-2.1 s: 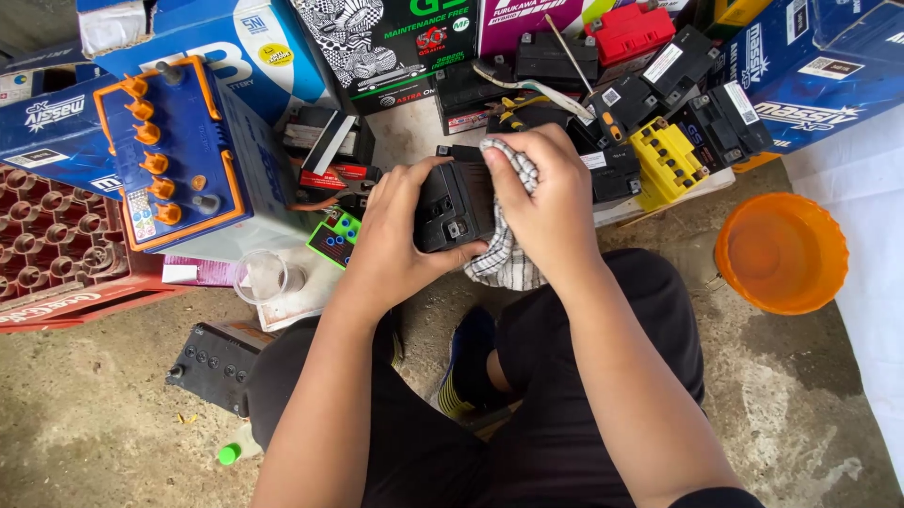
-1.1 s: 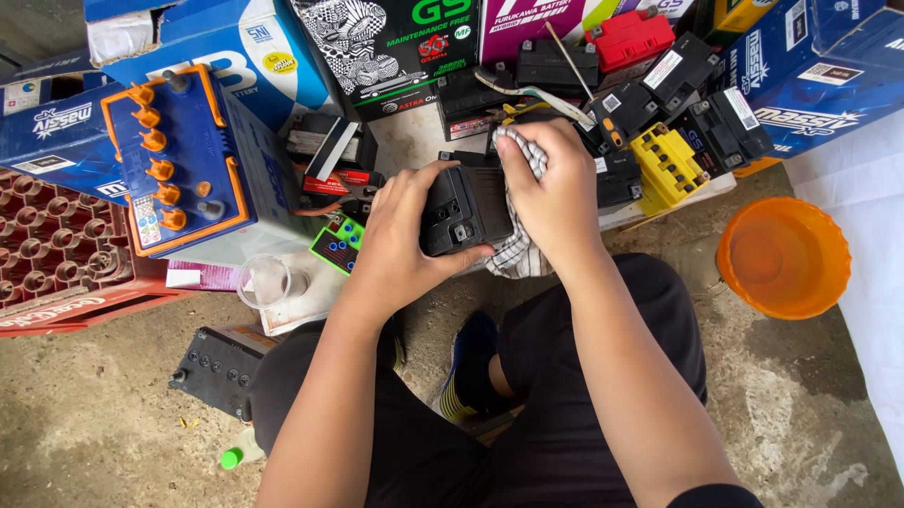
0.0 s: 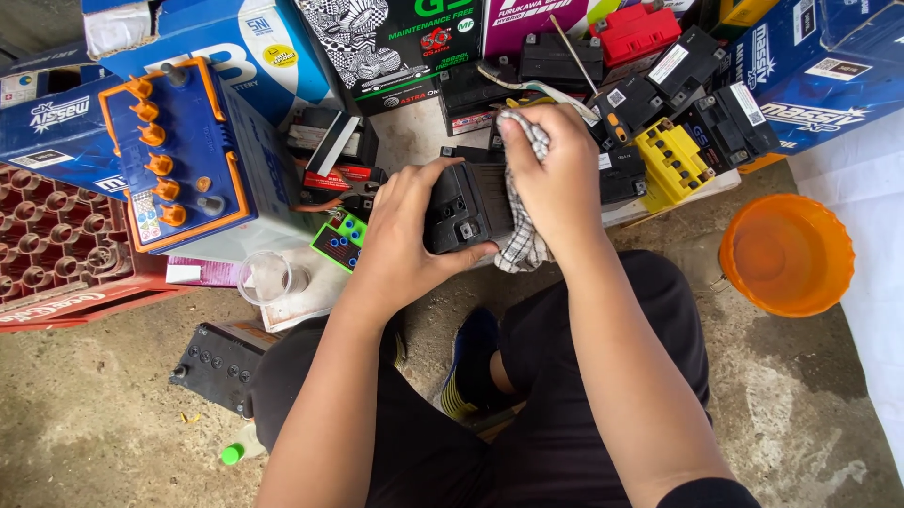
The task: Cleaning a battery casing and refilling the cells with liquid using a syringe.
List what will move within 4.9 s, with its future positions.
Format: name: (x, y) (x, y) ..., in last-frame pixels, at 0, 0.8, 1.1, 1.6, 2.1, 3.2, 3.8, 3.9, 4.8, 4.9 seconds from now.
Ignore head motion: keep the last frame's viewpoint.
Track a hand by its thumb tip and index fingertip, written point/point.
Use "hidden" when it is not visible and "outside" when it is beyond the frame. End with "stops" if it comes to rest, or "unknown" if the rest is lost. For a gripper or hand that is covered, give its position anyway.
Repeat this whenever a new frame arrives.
black-and-white checkered cloth: (523, 200) (497, 220) (523, 199) (527, 249) (499, 208) (503, 230) (528, 204) (532, 212) (494, 224) (494, 221)
right hand: (507, 119)/(513, 117) (474, 160)/(474, 146) (509, 117)/(516, 111) (522, 198)/(525, 189) (477, 130)/(483, 121) (485, 184)/(480, 170) (519, 133)/(522, 132) (528, 143)/(529, 145) (468, 162)/(470, 150) (468, 151)/(472, 141)

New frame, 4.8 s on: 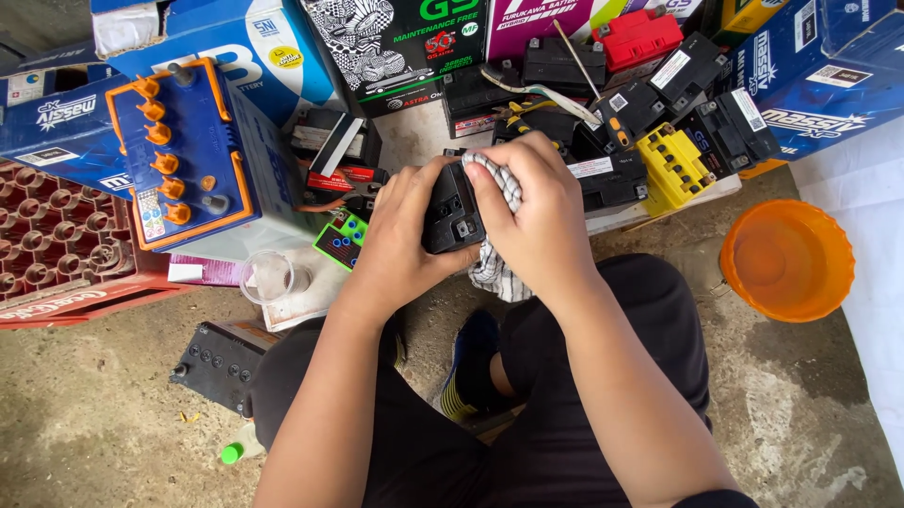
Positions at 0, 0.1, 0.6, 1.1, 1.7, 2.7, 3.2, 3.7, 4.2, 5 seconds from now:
small black ribbed battery: (453, 207) (454, 207) (469, 203) (456, 210) (448, 211) (475, 202) (454, 204) (468, 204) (472, 201) (476, 201)
black-and-white checkered cloth: (496, 226) (496, 223) (520, 265) (501, 227) (497, 241) (532, 240) (502, 222) (517, 207) (530, 215) (547, 259)
left hand: (480, 253)/(455, 157) (481, 254)/(453, 155) (490, 254)/(456, 153) (484, 256)/(455, 159) (478, 248)/(457, 166) (497, 248)/(462, 162) (483, 245)/(454, 161) (498, 249)/(463, 162) (498, 247)/(460, 160) (487, 254)/(453, 152)
right hand: (472, 164)/(474, 153) (471, 153)/(475, 144) (498, 221)/(496, 206) (471, 166)/(470, 152) (468, 198)/(465, 180) (525, 194)/(525, 186) (483, 168)/(482, 163) (494, 134)/(500, 134) (512, 148)/(514, 143) (529, 200)/(532, 196)

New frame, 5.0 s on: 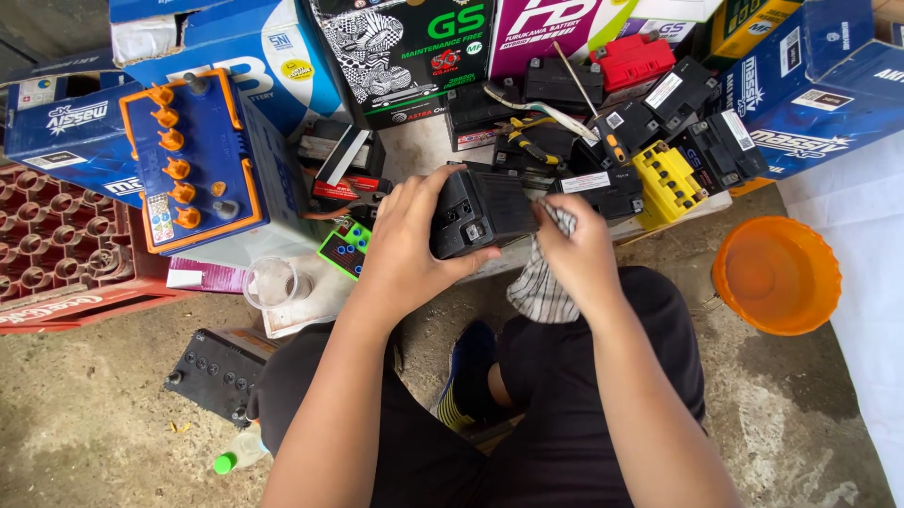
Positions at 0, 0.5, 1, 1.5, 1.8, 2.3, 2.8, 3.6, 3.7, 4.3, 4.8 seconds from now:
small black ribbed battery: (480, 210) (485, 207) (482, 200) (495, 195) (499, 194) (471, 208) (469, 207) (458, 215) (454, 216) (457, 208) (458, 217)
black-and-white checkered cloth: (547, 268) (535, 263) (514, 248) (529, 245) (530, 248) (539, 255) (483, 281) (494, 270) (493, 269) (510, 224) (509, 211)
left hand: (489, 262)/(459, 162) (503, 249)/(462, 155) (495, 242)/(463, 147) (501, 233)/(488, 146) (498, 240)/(494, 144) (463, 269)/(411, 166) (461, 266)/(430, 192) (461, 270)/(423, 193) (460, 272)/(421, 192) (489, 265)/(416, 152) (466, 277)/(424, 164)
right hand: (529, 211)/(532, 207) (550, 208)/(548, 197) (522, 194)/(519, 184) (517, 203)/(524, 191) (513, 218)/(519, 204) (560, 203)/(570, 195) (459, 249)/(461, 234) (496, 220)/(497, 208) (497, 217)/(500, 204) (504, 173)/(499, 161) (494, 157)/(493, 144)

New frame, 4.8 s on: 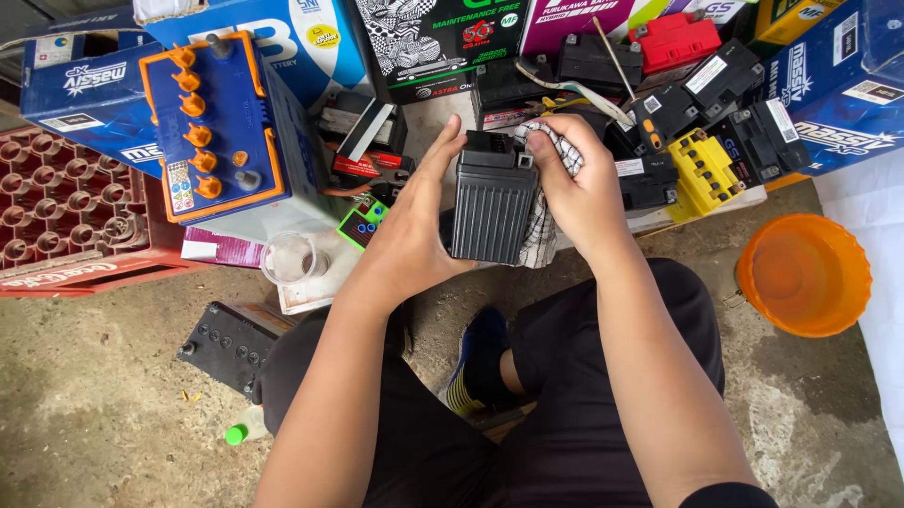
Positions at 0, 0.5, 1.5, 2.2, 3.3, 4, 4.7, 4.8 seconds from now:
black-and-white checkered cloth: (547, 195) (608, 183) (490, 221) (488, 223) (495, 251) (493, 235) (493, 214) (494, 221)
left hand: (500, 262)/(465, 140) (503, 261)/(462, 136) (486, 254)/(464, 127) (483, 249)/(461, 131) (488, 254)/(469, 129) (486, 252)/(469, 128) stops
right hand: (535, 136)/(534, 123) (650, 125)/(672, 108) (463, 188)/(471, 180) (459, 177)/(473, 172) (470, 234)/(479, 229) (470, 205)/(479, 203) (469, 158)/(482, 157) (472, 174)/(483, 174)

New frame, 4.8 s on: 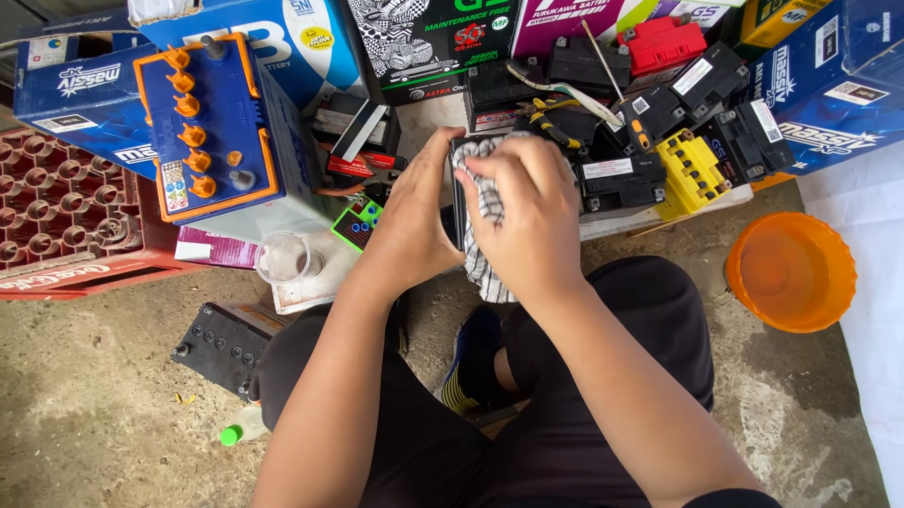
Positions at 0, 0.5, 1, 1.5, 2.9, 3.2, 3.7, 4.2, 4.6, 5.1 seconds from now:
black-and-white checkered cloth: (484, 216) (478, 226) (500, 225) (511, 229) (498, 238) (500, 279) (493, 229) (491, 253) (488, 252) (484, 229)
right hand: (462, 170)/(473, 170) (460, 184)/(470, 183) (483, 172)/(497, 170) (494, 176)/(506, 175) (482, 195)/(489, 193) (480, 257)/(487, 249) (472, 185)/(483, 184) (471, 221)/(481, 218) (468, 232)/(478, 229) (465, 185)/(474, 183)

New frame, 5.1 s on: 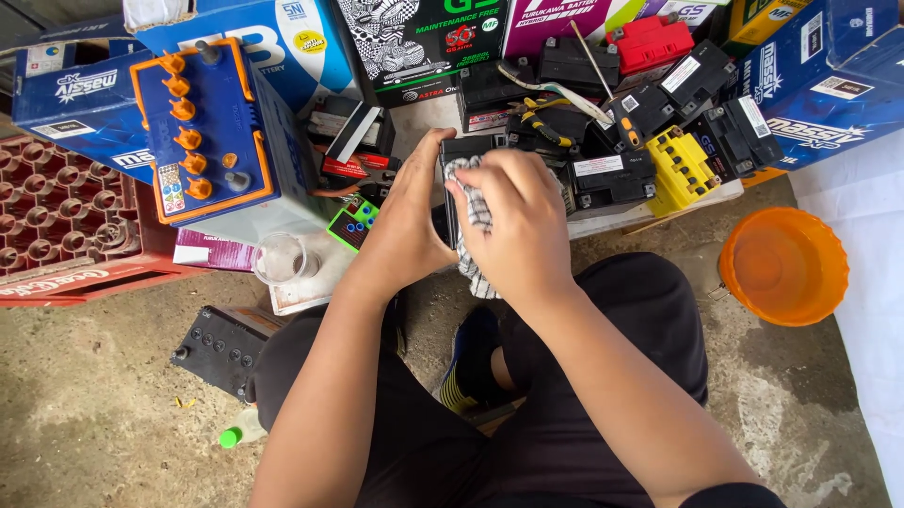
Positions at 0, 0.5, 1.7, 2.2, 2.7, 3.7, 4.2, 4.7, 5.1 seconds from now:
black-and-white checkered cloth: (475, 224) (481, 276) (472, 217) (479, 232) (489, 267) (494, 265) (481, 264) (501, 249) (507, 241)
left hand: (472, 245)/(448, 133) (477, 251)/(450, 128) (469, 246)/(447, 128) (472, 246)/(448, 129) (470, 251)/(452, 127) (475, 247)/(451, 129) (474, 249)/(450, 130) (473, 226)/(438, 156) (476, 237)/(442, 155)
right hand: (455, 182)/(464, 180) (457, 257)/(465, 248) (449, 172)/(460, 174) (462, 195)/(470, 189) (470, 238)/(481, 233) (476, 228)/(486, 225) (462, 244)/(469, 236) (503, 195)/(512, 186) (510, 187)/(520, 175)

